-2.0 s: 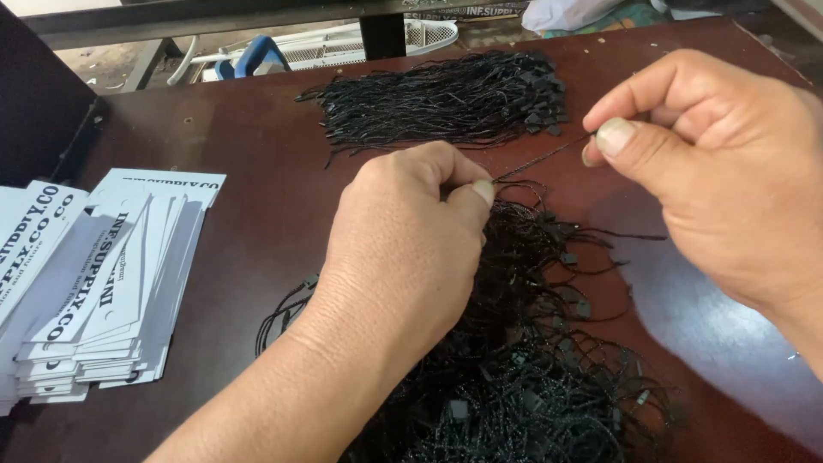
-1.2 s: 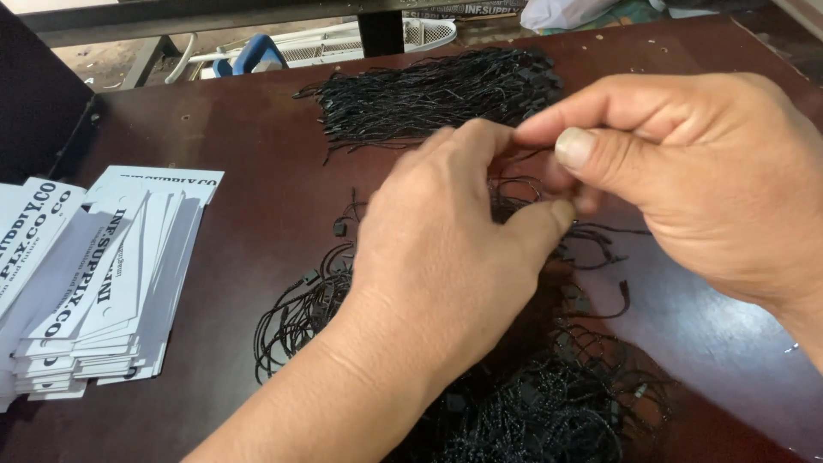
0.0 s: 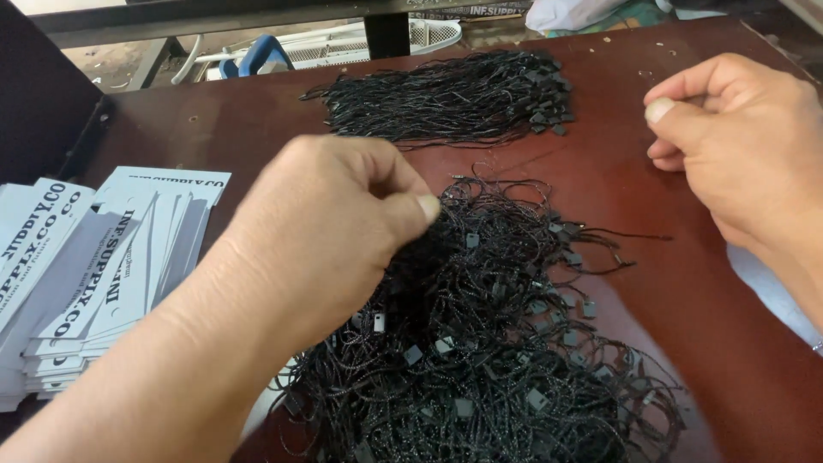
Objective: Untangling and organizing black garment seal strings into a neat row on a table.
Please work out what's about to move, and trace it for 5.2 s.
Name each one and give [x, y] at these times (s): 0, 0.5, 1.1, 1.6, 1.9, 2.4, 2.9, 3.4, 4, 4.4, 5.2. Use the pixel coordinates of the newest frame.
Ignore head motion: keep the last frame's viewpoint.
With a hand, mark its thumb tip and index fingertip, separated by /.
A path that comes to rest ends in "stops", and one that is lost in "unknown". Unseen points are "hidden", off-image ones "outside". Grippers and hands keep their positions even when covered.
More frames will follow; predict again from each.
black seal string: [540, 157] [469, 158] [467, 147] [466, 147] [466, 144] hidden hidden hidden hidden hidden hidden
black seal string: hidden hidden hidden hidden hidden hidden hidden [571, 247] [563, 222] [583, 207] [576, 167]
left hand: [429, 201]/[418, 236] [354, 163]/[361, 176] [364, 156]/[356, 168] [424, 170]/[402, 197] [421, 161]/[395, 172] [394, 148]/[400, 153] [450, 192]/[455, 203] [448, 193]/[450, 200] [449, 198]/[452, 203] [475, 171]/[460, 140] [566, 175]/[567, 205]
right hand: [658, 106]/[653, 102] [591, 145]/[586, 149] [578, 122]/[586, 137] [578, 158]/[547, 162] [566, 145]/[533, 133] [576, 147]/[552, 141] [579, 199]/[558, 194] [594, 254]/[587, 257] [607, 222]/[612, 219] [619, 182]/[625, 190] [593, 160]/[597, 157]

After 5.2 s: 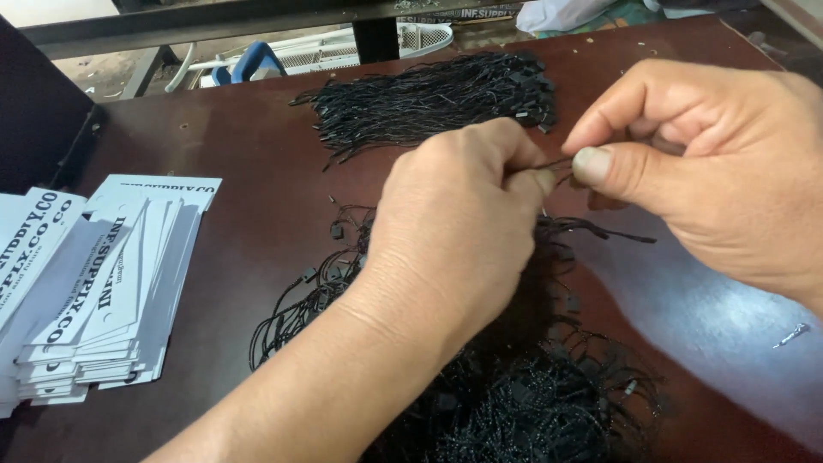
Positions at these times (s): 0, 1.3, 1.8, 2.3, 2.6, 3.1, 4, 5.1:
black seal string: [553, 163] [571, 140] [523, 147] [465, 144] [457, 157] [454, 141] [460, 134] hidden
left hand: [542, 171]/[545, 200] [473, 218]/[463, 240] [512, 164]/[490, 193] [342, 162]/[345, 184] [337, 171]/[348, 185] [356, 145]/[345, 159] [351, 129]/[339, 152] [490, 195]/[470, 213]
right hand: [569, 156]/[574, 153] [687, 46]/[689, 39] [547, 130]/[547, 134] [589, 124]/[580, 135] [571, 140]/[563, 151] [550, 122]/[562, 136] [577, 108]/[572, 123] [557, 245]/[586, 246]

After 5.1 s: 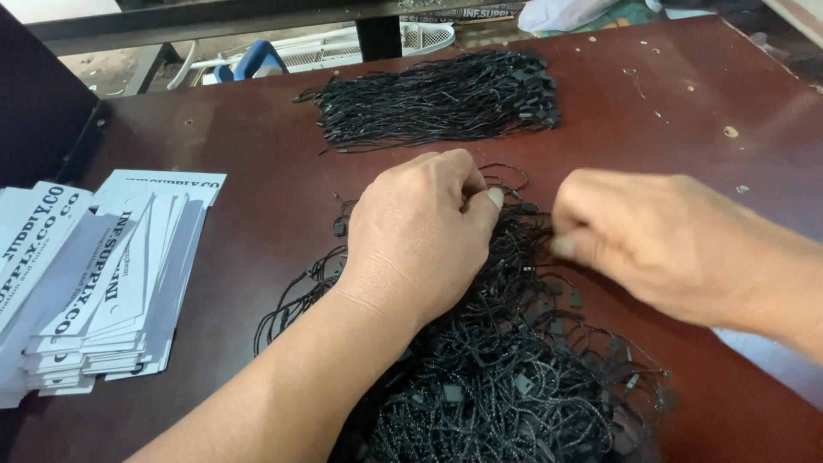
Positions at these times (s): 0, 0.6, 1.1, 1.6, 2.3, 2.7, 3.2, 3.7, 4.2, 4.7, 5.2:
black seal string: [547, 244] [584, 119] [547, 126] [470, 153] [464, 140] [461, 134] hidden hidden hidden hidden hidden
black seal string: hidden hidden hidden hidden hidden hidden hidden hidden [536, 263] [554, 229] [540, 221]
left hand: [491, 192]/[471, 210] [563, 142]/[539, 179] [453, 146]/[450, 174] [357, 163]/[362, 184] [364, 149]/[356, 158] [367, 138]/[351, 144] [371, 151]/[366, 163] [393, 162]/[413, 169] [442, 201]/[447, 217] [456, 198]/[437, 227] [474, 228]/[433, 234]
right hand: [557, 242]/[586, 242] [602, 78]/[611, 61] [648, 105]/[641, 100] [580, 138]/[575, 145] [565, 128]/[569, 140] [554, 119]/[567, 130] [588, 105]/[583, 111] [528, 197]/[514, 182] [542, 281]/[553, 256] [578, 196]/[568, 201] [567, 208]/[548, 196]

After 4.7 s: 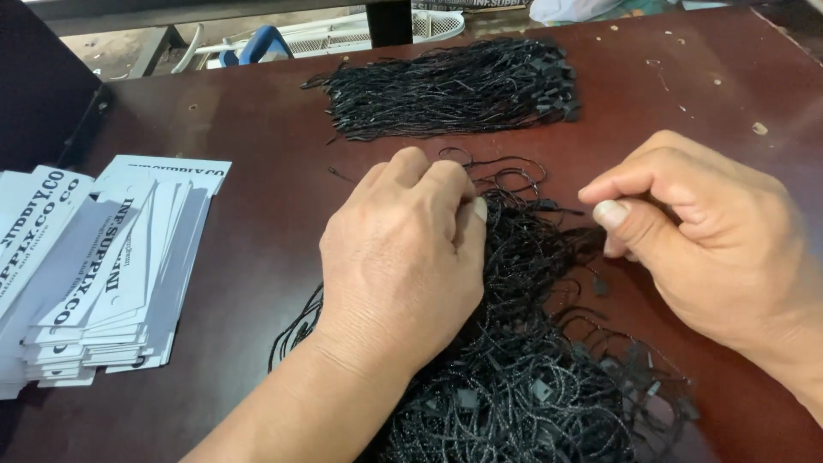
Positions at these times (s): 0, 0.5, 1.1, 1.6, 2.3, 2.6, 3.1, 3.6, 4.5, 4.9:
black seal string: [572, 231] [558, 223] [568, 227] [562, 132] [472, 158] [473, 140] [470, 131] hidden hidden hidden
black seal string: hidden hidden hidden hidden hidden hidden hidden hidden [588, 234] [558, 229]
left hand: [470, 197]/[450, 226] [488, 228]/[445, 234] [490, 192]/[456, 176] [482, 150]/[493, 191] [340, 170]/[366, 182] [368, 145]/[360, 159] [370, 129]/[345, 135] [406, 120]/[398, 126] [552, 235]/[495, 253] [538, 228]/[524, 239]
right hand: [600, 198]/[589, 202] [588, 210]/[568, 197] [596, 194]/[589, 178] [636, 107]/[639, 94] [588, 146]/[580, 151] [582, 130]/[581, 138] [570, 118]/[589, 121] [584, 300]/[590, 280] [628, 227]/[626, 218] [568, 238]/[540, 211]

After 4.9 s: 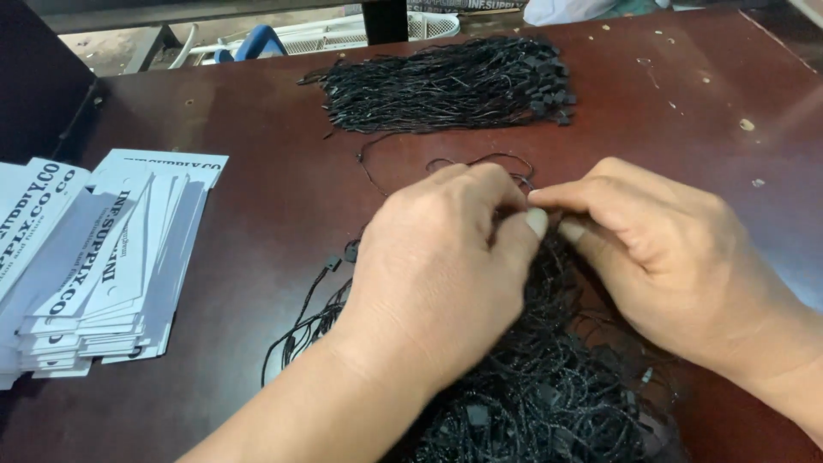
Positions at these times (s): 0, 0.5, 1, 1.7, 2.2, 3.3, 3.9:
black seal string: [550, 216] [529, 221] [535, 221] [531, 221] [532, 221] [579, 156] [543, 143]
left hand: [530, 214]/[517, 227] [357, 219]/[386, 210] [364, 179]/[363, 161] [351, 252]/[373, 259] [388, 253]/[414, 247] [582, 185]/[577, 205] [513, 159]/[528, 163]
right hand: [560, 225]/[533, 198] [566, 229]/[527, 210] [568, 228]/[535, 210] [565, 229]/[533, 211] [570, 227]/[533, 208] [580, 115]/[577, 98] [567, 122]/[555, 110]

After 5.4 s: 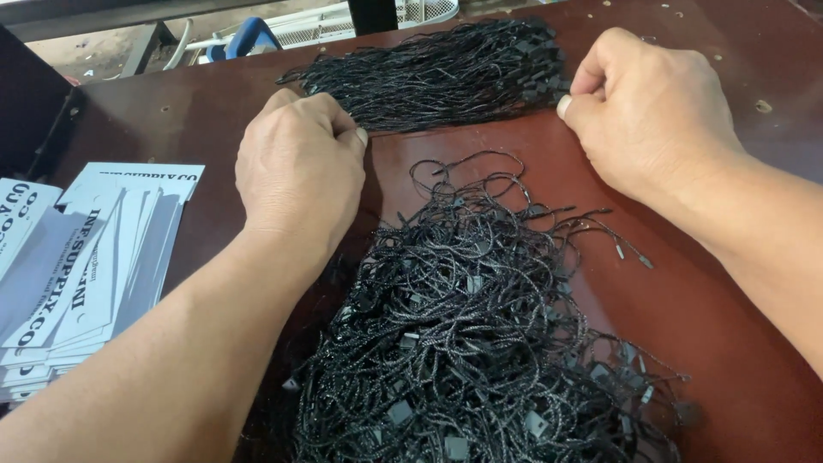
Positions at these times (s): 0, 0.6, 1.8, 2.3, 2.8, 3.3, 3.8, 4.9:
black seal string: hidden hidden [505, 216] [531, 200] [555, 171] [535, 162] [502, 162] [574, 169]
left hand: [354, 133]/[353, 150] [345, 121]/[340, 137] [347, 146]/[371, 139] [354, 144]/[377, 141] [605, 206]/[606, 180] [463, 180]/[487, 222] [403, 184]/[425, 221] [519, 260]/[502, 300]
right hand: [574, 102]/[584, 108] [585, 94]/[588, 88] [519, 208]/[517, 214] [553, 168]/[563, 173] [545, 159]/[584, 120] [586, 154]/[598, 132] [585, 132]/[587, 119] [658, 78]/[667, 69]

